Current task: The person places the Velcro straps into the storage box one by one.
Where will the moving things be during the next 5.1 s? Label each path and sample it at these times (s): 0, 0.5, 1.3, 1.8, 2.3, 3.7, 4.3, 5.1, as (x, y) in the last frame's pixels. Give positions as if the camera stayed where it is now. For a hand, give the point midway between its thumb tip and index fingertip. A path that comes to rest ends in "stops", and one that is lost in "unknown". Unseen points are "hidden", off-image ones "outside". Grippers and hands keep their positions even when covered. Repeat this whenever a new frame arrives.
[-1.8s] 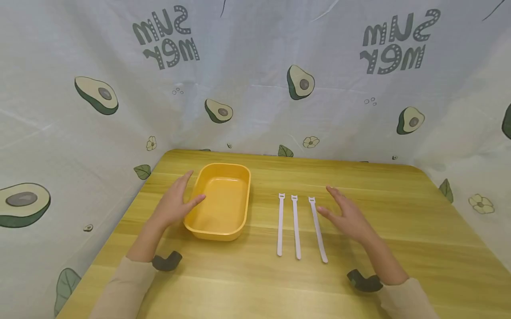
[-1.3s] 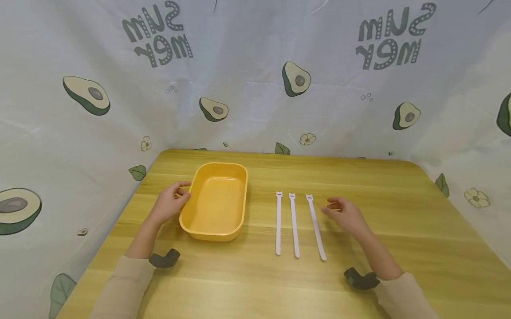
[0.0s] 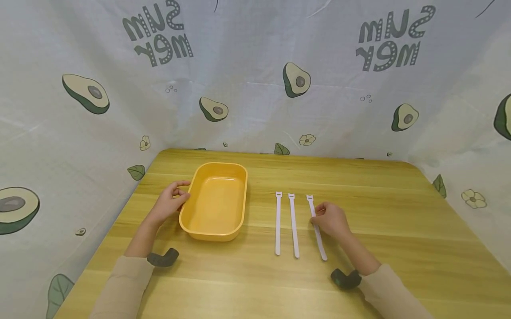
white Velcro strap: (316, 227) (316, 227) (316, 223) (298, 211) (279, 206) (229, 198) (215, 197) (206, 199)
right hand: (325, 219) (326, 219) (328, 213) (310, 200) (291, 196) (240, 188) (226, 187) (218, 189)

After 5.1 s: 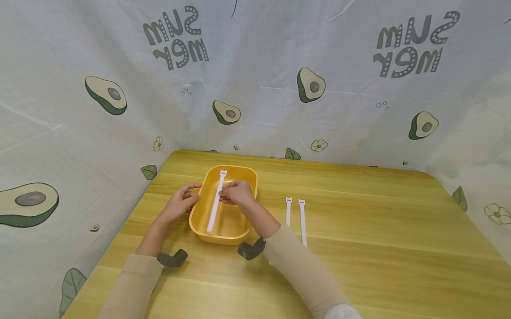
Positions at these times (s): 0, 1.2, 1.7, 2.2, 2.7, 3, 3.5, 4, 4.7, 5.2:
right hand: (228, 192) (225, 201) (226, 203) (226, 205) (225, 205) (226, 204) (232, 187) (253, 184) (273, 197) (296, 207)

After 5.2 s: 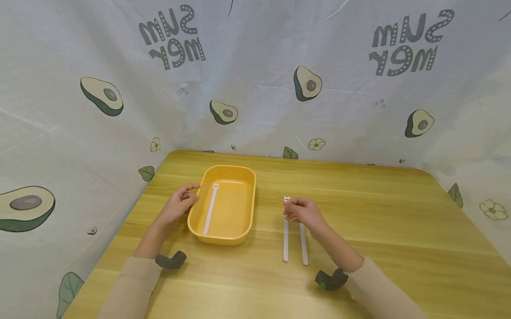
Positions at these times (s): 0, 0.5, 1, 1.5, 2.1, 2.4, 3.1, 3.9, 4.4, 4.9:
white Velcro strap: (303, 233) (303, 233) (303, 233) (305, 230) (305, 231) (303, 229) (298, 223) (280, 217) (262, 214) (245, 209)
right hand: (295, 207) (305, 209) (312, 219) (313, 223) (311, 221) (312, 219) (309, 212) (291, 205) (274, 201) (259, 198)

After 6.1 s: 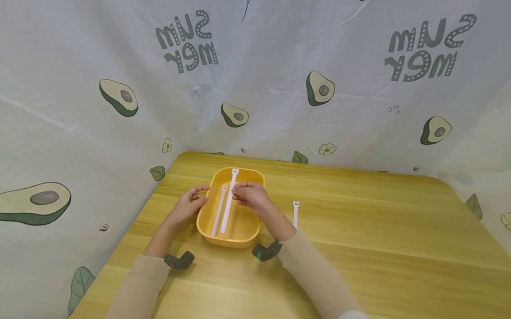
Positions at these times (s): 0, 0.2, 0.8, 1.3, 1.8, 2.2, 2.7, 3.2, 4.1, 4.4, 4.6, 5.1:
white Velcro strap: (229, 200) (228, 200) (227, 203) (230, 209) stops
right hand: (241, 191) (239, 190) (238, 194) (241, 202) (242, 206) (243, 206) (243, 206) (240, 202) (243, 193) (255, 196) (264, 202) (286, 216)

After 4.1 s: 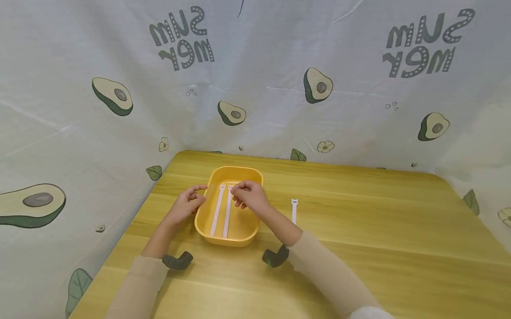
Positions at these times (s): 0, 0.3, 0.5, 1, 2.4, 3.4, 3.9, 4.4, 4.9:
white Velcro strap: (294, 218) (294, 218) (294, 218) (294, 218) (294, 218) (298, 235) (297, 229) (293, 223) (285, 219)
right hand: (241, 192) (252, 195) (262, 201) (284, 215) (305, 225) (306, 225) (307, 219) (304, 213) (296, 208)

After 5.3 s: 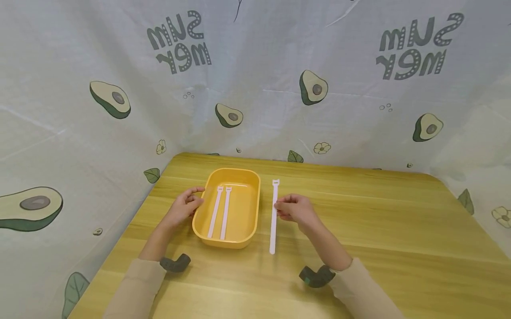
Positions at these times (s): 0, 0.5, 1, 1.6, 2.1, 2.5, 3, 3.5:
white Velcro strap: (274, 216) (260, 211) (246, 208) (230, 205) (228, 204) (227, 207) (232, 211) (234, 213)
right hand: (286, 205) (272, 201) (257, 197) (241, 195) (239, 193) (239, 200) (247, 205) (245, 207)

